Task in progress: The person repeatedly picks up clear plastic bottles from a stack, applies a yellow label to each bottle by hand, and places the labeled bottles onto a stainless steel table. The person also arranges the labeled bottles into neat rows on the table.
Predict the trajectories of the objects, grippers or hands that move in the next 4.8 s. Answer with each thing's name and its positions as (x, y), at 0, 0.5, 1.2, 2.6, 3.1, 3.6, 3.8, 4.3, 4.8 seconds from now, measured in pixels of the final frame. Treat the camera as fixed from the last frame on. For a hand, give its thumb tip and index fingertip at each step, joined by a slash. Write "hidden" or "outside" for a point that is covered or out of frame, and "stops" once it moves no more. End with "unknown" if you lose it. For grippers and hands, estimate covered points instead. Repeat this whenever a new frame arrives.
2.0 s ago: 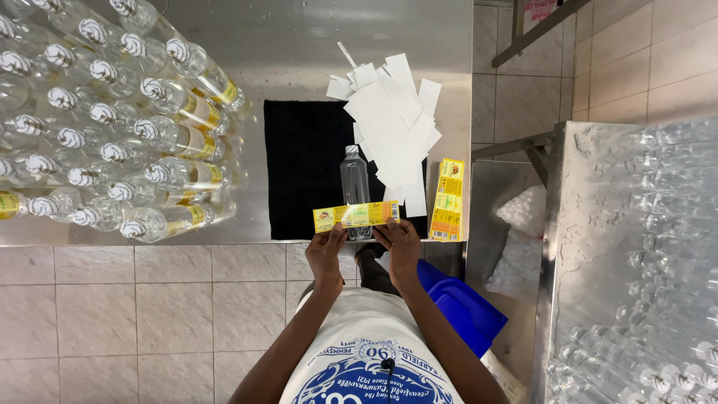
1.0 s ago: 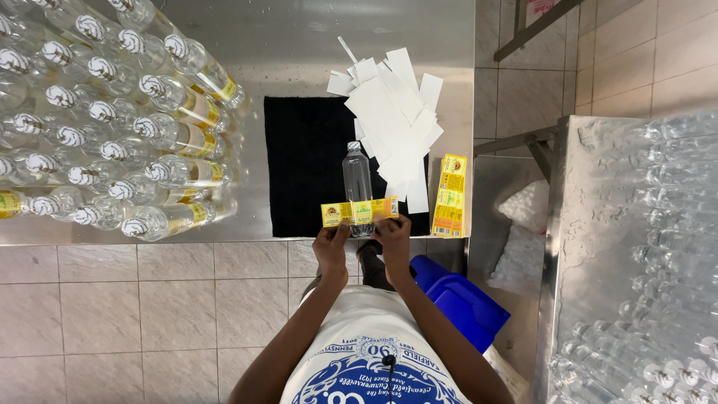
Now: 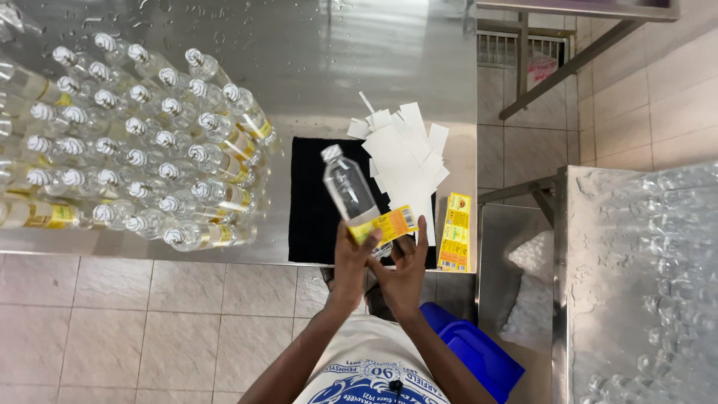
clear plastic bottle: (351, 195) (302, 234) (249, 246) hidden hidden hidden hidden (151, 224) (151, 224)
yellow label: (384, 228) (334, 270) hidden hidden hidden hidden hidden hidden hidden
clear plastic bottle: hidden hidden hidden hidden outside (584, 233) (457, 209) (367, 211) (367, 226)
left hand: (382, 228)/(365, 215) (337, 253)/(334, 224) (276, 252)/(244, 232) (324, 247)/(288, 234) (377, 245)/(365, 224) (333, 250)/(321, 231) (333, 240)/(320, 218) (317, 248)/(306, 226) (318, 245)/(312, 225)
right hand: (361, 258)/(424, 219) (333, 279)/(344, 247) (240, 259)/(243, 228) (542, 292)/(542, 288) outside (588, 239)/(601, 241) (458, 218)/(468, 205) (367, 204)/(386, 190) (352, 186)/(358, 192)

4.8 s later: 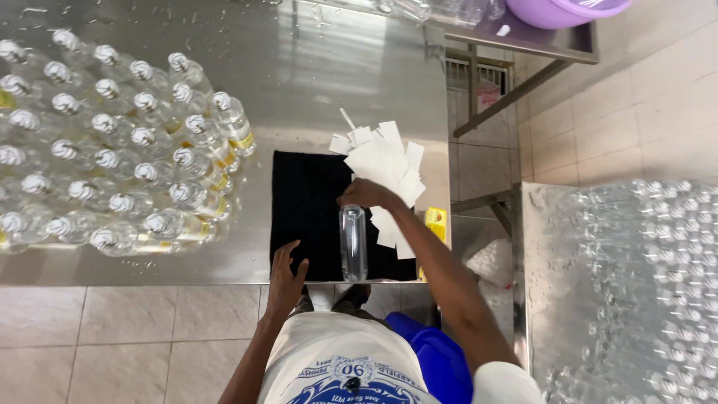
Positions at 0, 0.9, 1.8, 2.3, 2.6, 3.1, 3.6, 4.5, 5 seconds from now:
yellow label: hidden (431, 237) (452, 251) (429, 269) (413, 271) (400, 253) (402, 248) (438, 254) (440, 246)
left hand: (305, 260)/(298, 240) (355, 258)/(352, 235) (432, 252)/(438, 245) (411, 257)/(414, 253) (391, 256)/(397, 253) (377, 255)/(381, 252) (387, 234)/(388, 230) (446, 261)/(439, 236) (396, 204)/(404, 210)
right hand: (337, 201)/(342, 207) (440, 216)/(442, 210) (437, 260)/(447, 249) (419, 268)/(427, 252) (401, 271)/(406, 257) (435, 256)/(428, 258) (476, 263)/(469, 254) (448, 254)/(442, 247) (464, 255)/(461, 247)

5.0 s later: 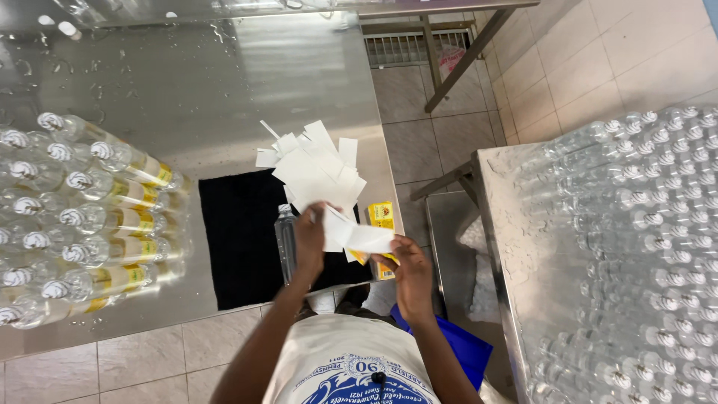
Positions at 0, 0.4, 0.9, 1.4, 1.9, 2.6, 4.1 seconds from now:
clear plastic bottle: (287, 242) (287, 242) (287, 242) (287, 242) (287, 242) (287, 242) (195, 294)
yellow label: (371, 239) (414, 235) (350, 248) (292, 254) (294, 272) (294, 270) (238, 311)
white backing paper strip: (337, 228) (318, 189) hidden hidden hidden hidden hidden
left hand: (321, 204)/(333, 208) (287, 158)/(287, 155) (344, 248)/(344, 243) (284, 261)/(288, 257) (288, 274)/(290, 279) (290, 273)/(295, 280) (226, 295)/(216, 260)
right hand: (393, 245)/(389, 236) (446, 248)/(443, 241) (373, 248)/(370, 242) (313, 268)/(310, 267) (313, 270)/(317, 272) (313, 269)/(318, 270) (231, 321)/(231, 277)

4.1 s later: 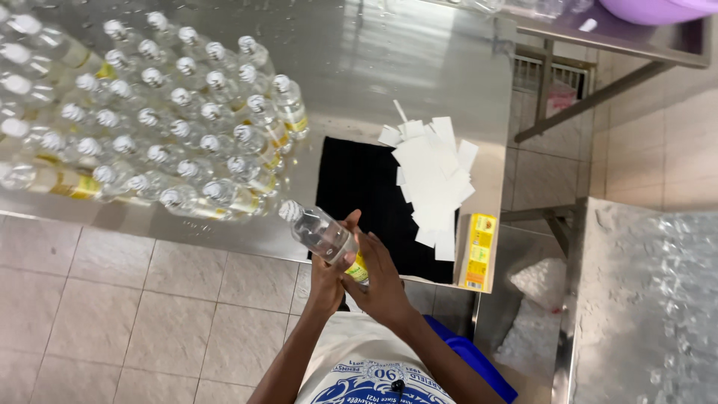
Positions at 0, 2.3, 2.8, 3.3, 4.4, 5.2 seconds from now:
clear plastic bottle: (325, 238) hidden (221, 220) stops
yellow label: (356, 267) hidden (237, 222) stops
clear plastic bottle: hidden (584, 280) (418, 237) (414, 227) (401, 222) (399, 220)
yellow label: hidden hidden hidden hidden (473, 247) (484, 260)
right hand: (337, 273)/(354, 234) (576, 290)/(584, 286) (407, 234)/(411, 223) (409, 213)/(421, 217) (480, 229)/(489, 228) (482, 243)/(481, 242)

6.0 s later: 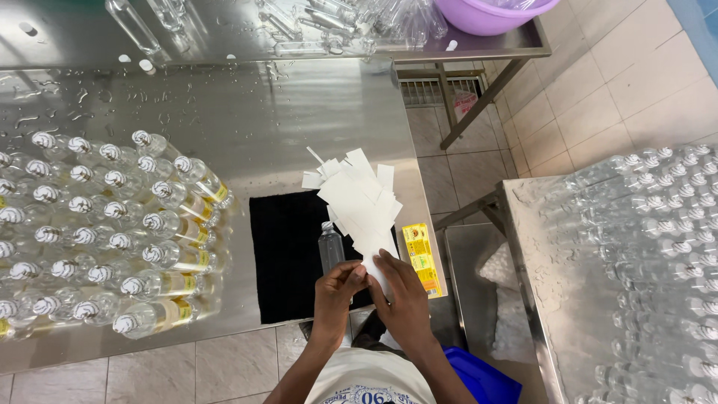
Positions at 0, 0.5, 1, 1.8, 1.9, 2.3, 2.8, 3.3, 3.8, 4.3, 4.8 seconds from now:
yellow label: (378, 273) (383, 282) (389, 281) (399, 264) (410, 257) (461, 274) (481, 276) (457, 271) (435, 260) (403, 268) (376, 274)
left hand: (363, 270)/(367, 266) (357, 273)/(364, 271) (377, 273)/(379, 262) (357, 257)/(340, 242) (379, 263)/(360, 246) (477, 287)/(475, 255) (489, 269)/(489, 250) (449, 259)/(449, 253) (409, 284)/(418, 275) (383, 253)/(384, 252) (380, 274)/(384, 266)
right hand: (371, 281)/(374, 259) (373, 284)/(380, 262) (382, 288)/(388, 265) (441, 280)/(446, 256) (449, 276)/(454, 254) (476, 281)/(479, 263) (492, 267)/(493, 258) (467, 267)/(464, 258) (453, 236)/(455, 227) (426, 247)/(421, 241) (389, 262)/(380, 266)

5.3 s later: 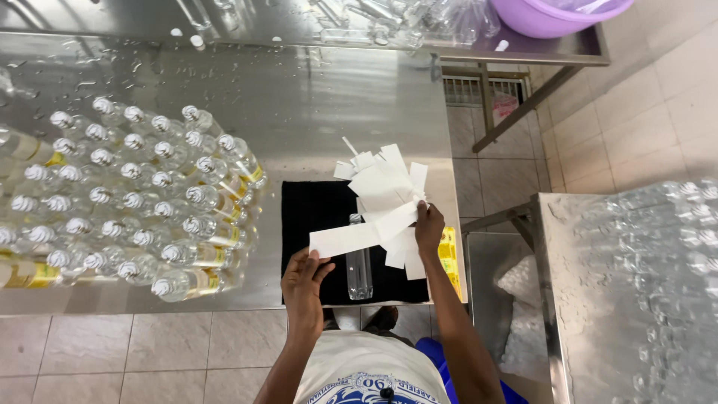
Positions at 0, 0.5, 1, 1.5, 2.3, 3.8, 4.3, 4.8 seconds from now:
clear plastic bottle: (358, 260) (358, 260) (358, 260) (358, 260) (358, 260) (275, 292) (240, 272) (233, 252)
yellow label: (343, 239) (346, 255) (368, 267) (361, 276) (359, 279) (308, 308) hidden hidden
left hand: (314, 255)/(316, 249) (341, 255)/(341, 250) (360, 289)/(359, 283) (353, 274)/(352, 286) (353, 277)/(353, 288) (298, 301)/(292, 261) (268, 278)/(231, 267) (229, 279)/(160, 290)
right hand: (421, 203)/(415, 213) (354, 272)/(359, 249) (379, 269)/(384, 263) (377, 274)/(381, 272) (376, 276)/(379, 274) (302, 326)/(308, 273) (239, 287)/(243, 259) (235, 275)/(247, 214)

